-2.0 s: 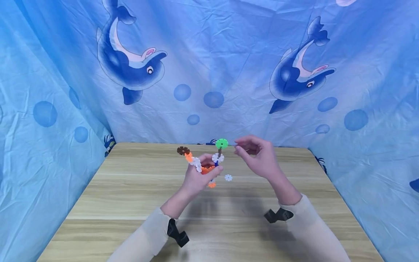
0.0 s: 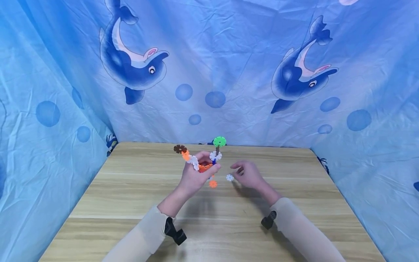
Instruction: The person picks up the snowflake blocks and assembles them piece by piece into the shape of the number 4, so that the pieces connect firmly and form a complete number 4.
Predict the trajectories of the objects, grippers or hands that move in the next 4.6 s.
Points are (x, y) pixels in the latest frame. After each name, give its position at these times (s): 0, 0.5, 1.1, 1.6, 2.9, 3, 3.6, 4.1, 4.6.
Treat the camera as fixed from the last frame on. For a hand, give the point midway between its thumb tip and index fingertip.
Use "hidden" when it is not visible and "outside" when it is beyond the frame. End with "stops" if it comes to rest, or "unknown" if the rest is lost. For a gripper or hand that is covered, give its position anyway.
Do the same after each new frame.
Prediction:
white snowflake block: (230, 178) (230, 177) (231, 180) (234, 175) (228, 155) stops
left hand: (214, 164) (215, 164) (216, 165) (211, 159) (209, 156) (210, 156) (212, 157) (215, 161) (217, 162)
right hand: (229, 173) (227, 178) (229, 182) (230, 179) (227, 158) (226, 158) (227, 160) stops

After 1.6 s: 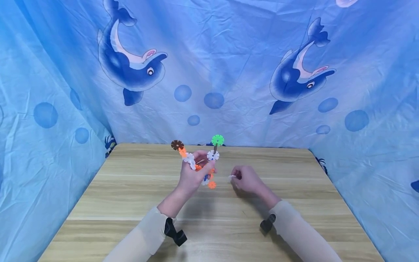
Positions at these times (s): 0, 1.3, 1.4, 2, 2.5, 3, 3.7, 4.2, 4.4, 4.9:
multicolored snowflake block assembly: (201, 164) (203, 165) (204, 165) (205, 167) (208, 168) (210, 168) (201, 163) stops
white snowflake block: (232, 176) (227, 158) (226, 158) (225, 158) (224, 161) (225, 160) (222, 154) (220, 155) (222, 156) (224, 158)
right hand: (229, 180) (226, 159) (225, 159) (226, 161) (224, 164) (225, 164) (222, 163) (214, 173) (211, 179) (209, 187)

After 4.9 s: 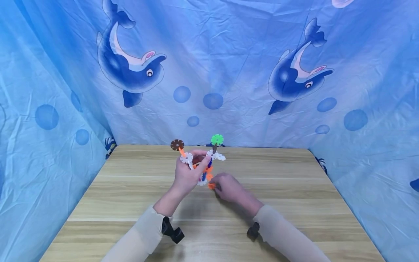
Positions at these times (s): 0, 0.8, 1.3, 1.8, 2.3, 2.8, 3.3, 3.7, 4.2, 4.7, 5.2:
multicolored snowflake block assembly: (202, 164) (203, 166) (202, 165) (203, 164) (203, 164) (204, 165) (206, 165) (210, 163) (220, 146) (218, 144) (211, 146)
white snowflake block: (221, 157) (222, 158) (222, 158) (222, 157) (223, 157) (222, 160) (224, 160) (228, 161) (235, 155) (230, 156) (224, 157)
orange snowflake block: (212, 186) (215, 188) (226, 185) (229, 163) (233, 158) (231, 161) (231, 161) (234, 161) (235, 160) (230, 161) (224, 161)
left hand: (206, 157) (208, 158) (207, 158) (208, 156) (208, 157) (209, 158) (212, 158) (217, 158) (205, 144) (223, 152) (216, 148)
right hand: (208, 187) (210, 192) (219, 188) (224, 165) (231, 160) (228, 163) (230, 164) (229, 165) (234, 162) (228, 162) (220, 166)

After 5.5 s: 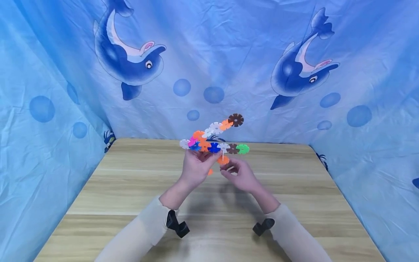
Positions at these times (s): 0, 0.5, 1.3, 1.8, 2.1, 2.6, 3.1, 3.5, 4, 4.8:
orange snowflake block: (223, 161) (223, 162) (224, 164) (223, 164) (221, 164) (221, 165) (222, 165) (221, 168) stops
orange snowflake block: (211, 172) (211, 172) (215, 182) (223, 185) (232, 172) (244, 140) (233, 142) (228, 144) (223, 147) (221, 148)
left hand: (214, 145) (214, 149) (216, 152) (217, 152) (215, 152) (216, 149) (218, 154) stops
right hand: (216, 168) (204, 176) (210, 184) (217, 188) (223, 174) (241, 139) (231, 141) (228, 144) (224, 149) (221, 154)

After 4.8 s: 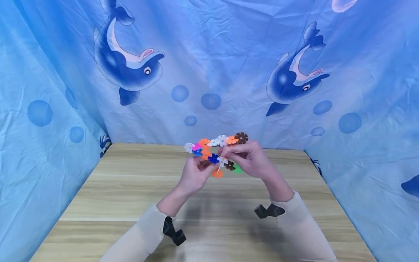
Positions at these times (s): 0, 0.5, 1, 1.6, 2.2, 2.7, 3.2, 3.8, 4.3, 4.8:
orange snowflake block: hidden hidden hidden hidden hidden hidden hidden (217, 183) (237, 152) (242, 144)
left hand: (216, 160) (219, 162) (219, 161) (216, 156) (210, 151) (213, 153) (213, 153) (212, 152) (212, 154) (214, 157)
right hand: (220, 159) (224, 158) (225, 154) (226, 145) (193, 173) (185, 195) unknown

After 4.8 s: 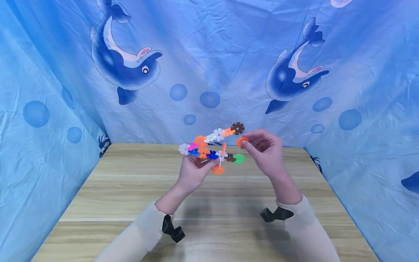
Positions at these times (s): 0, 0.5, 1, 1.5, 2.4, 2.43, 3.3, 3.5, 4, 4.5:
multicolored snowflake block assembly: (208, 151) (212, 154) (213, 155) (213, 153) (217, 153) (217, 154) (217, 179) (217, 181) (215, 184) (216, 187)
white snowflake block: (220, 163) (223, 166) (223, 169) (225, 166) (228, 166) (228, 167) (226, 190) (225, 192) (223, 194) (223, 197)
orange snowflake block: (219, 170) (222, 172) (221, 175) (222, 172) (228, 174) (228, 175) (226, 197) (225, 198) (223, 201) (223, 204)
orange snowflake block: (224, 148) (227, 153) (228, 156) (229, 154) (227, 149) (227, 150) (225, 176) (225, 178) (223, 182) (223, 185)
orange snowflake block: (242, 142) (232, 145) (230, 148) (231, 146) (227, 141) (227, 142) (225, 169) (224, 172) (222, 176) (223, 179)
left hand: (213, 156) (216, 159) (217, 160) (218, 157) (196, 152) (195, 154) (197, 182) (198, 184) (197, 187) (198, 189)
right hand: (239, 140) (232, 144) (230, 151) (231, 147) (235, 162) (235, 162) (229, 185) (228, 187) (226, 191) (226, 193)

